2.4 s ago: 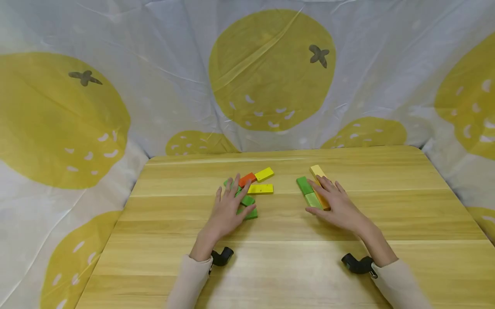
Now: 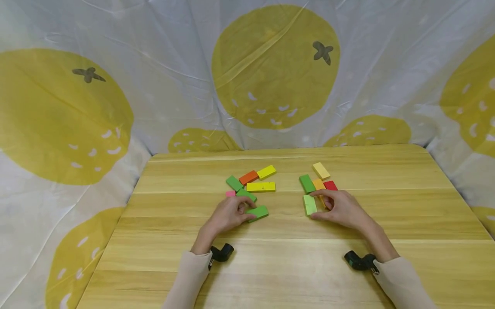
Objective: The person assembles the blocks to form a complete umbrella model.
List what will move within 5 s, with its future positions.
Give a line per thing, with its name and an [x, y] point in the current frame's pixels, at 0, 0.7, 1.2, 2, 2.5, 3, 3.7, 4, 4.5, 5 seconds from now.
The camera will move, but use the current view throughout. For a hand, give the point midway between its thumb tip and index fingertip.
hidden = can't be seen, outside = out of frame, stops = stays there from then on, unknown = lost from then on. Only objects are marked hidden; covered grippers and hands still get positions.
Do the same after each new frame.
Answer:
green wooden block: [258, 213] [261, 221] [260, 221] [278, 209] [283, 206] stops
light green wooden block: [310, 204] [309, 206] [309, 207] [295, 221] [289, 231] stops
long light orange block: [319, 185] [319, 185] [319, 185] [319, 185] [319, 185] [319, 185] [319, 185] [319, 185] [324, 193] [325, 193]
left hand: [251, 215] [248, 228] [254, 223] [274, 211] [278, 206] [278, 206] [279, 207] [279, 204] [282, 214] [281, 215]
right hand: [306, 209] [306, 211] [306, 211] [292, 224] [284, 233] [282, 233] [282, 233] [284, 228] [314, 198] [322, 198]

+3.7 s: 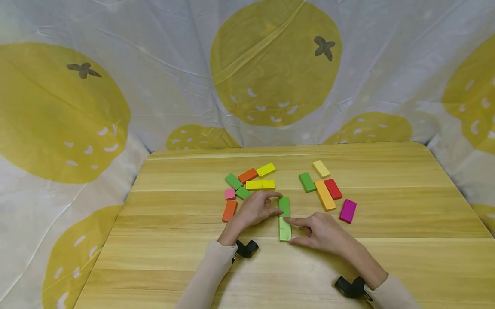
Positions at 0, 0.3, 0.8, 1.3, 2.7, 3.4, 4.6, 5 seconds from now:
green wooden block: [285, 207] [284, 207] [285, 207] [285, 207] [285, 213] [289, 218] stops
light green wooden block: [285, 228] [285, 229] [286, 229] [286, 229] [286, 236] [290, 242] stops
long light orange block: [325, 195] [325, 195] [325, 192] [326, 193] [328, 190] [303, 202] stops
left hand: [279, 205] [278, 203] [282, 213] [281, 214] [282, 220] [287, 226] [287, 226] [276, 208]
right hand: [281, 232] [284, 227] [314, 196] [322, 196] [325, 192] [299, 204] [291, 208] [289, 214]

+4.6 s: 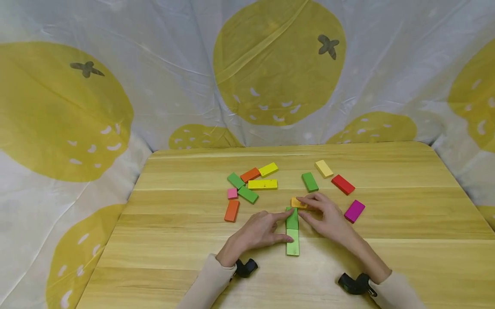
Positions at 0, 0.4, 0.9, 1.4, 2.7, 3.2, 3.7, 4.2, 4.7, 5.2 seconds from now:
long yellow block: [263, 185] [263, 185] [264, 184] [266, 187] [276, 202] stops
left hand: [289, 226] [279, 208] [255, 186] [258, 191] [268, 200] [268, 201] [290, 214] [295, 226] [295, 227] unknown
right hand: [294, 208] [291, 214] [290, 221] stops

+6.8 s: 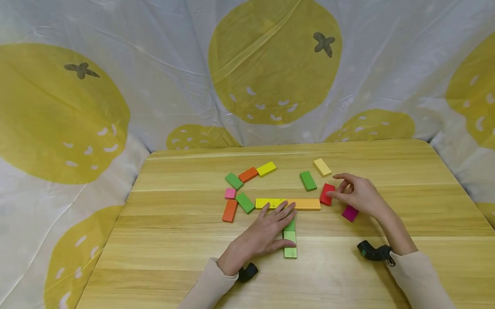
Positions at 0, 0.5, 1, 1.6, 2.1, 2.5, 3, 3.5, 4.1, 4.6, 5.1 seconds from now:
right hand: [326, 187] [320, 168] [320, 169] [319, 174] [322, 176] [322, 175] [322, 175] [321, 175] [313, 174] [319, 180] [320, 187]

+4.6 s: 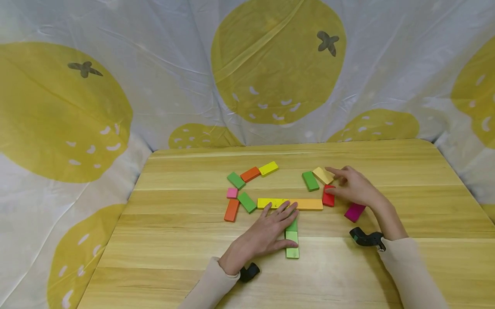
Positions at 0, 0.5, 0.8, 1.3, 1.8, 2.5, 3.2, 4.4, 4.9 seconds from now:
right hand: [321, 180] [323, 187] [323, 187] [323, 183] [321, 175] [319, 173] [321, 173] [301, 179] [300, 178]

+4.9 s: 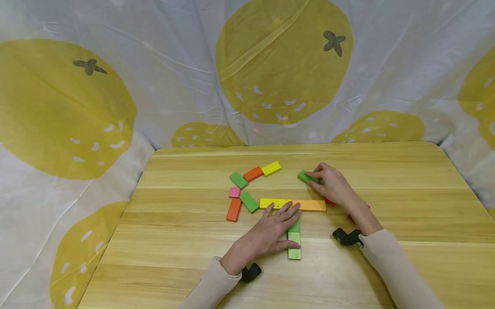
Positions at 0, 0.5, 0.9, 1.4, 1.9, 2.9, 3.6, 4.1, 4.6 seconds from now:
green wooden block: [308, 178] [313, 163] stops
right hand: [304, 178] [310, 163] [307, 165] [309, 164] [319, 174] [325, 183] stops

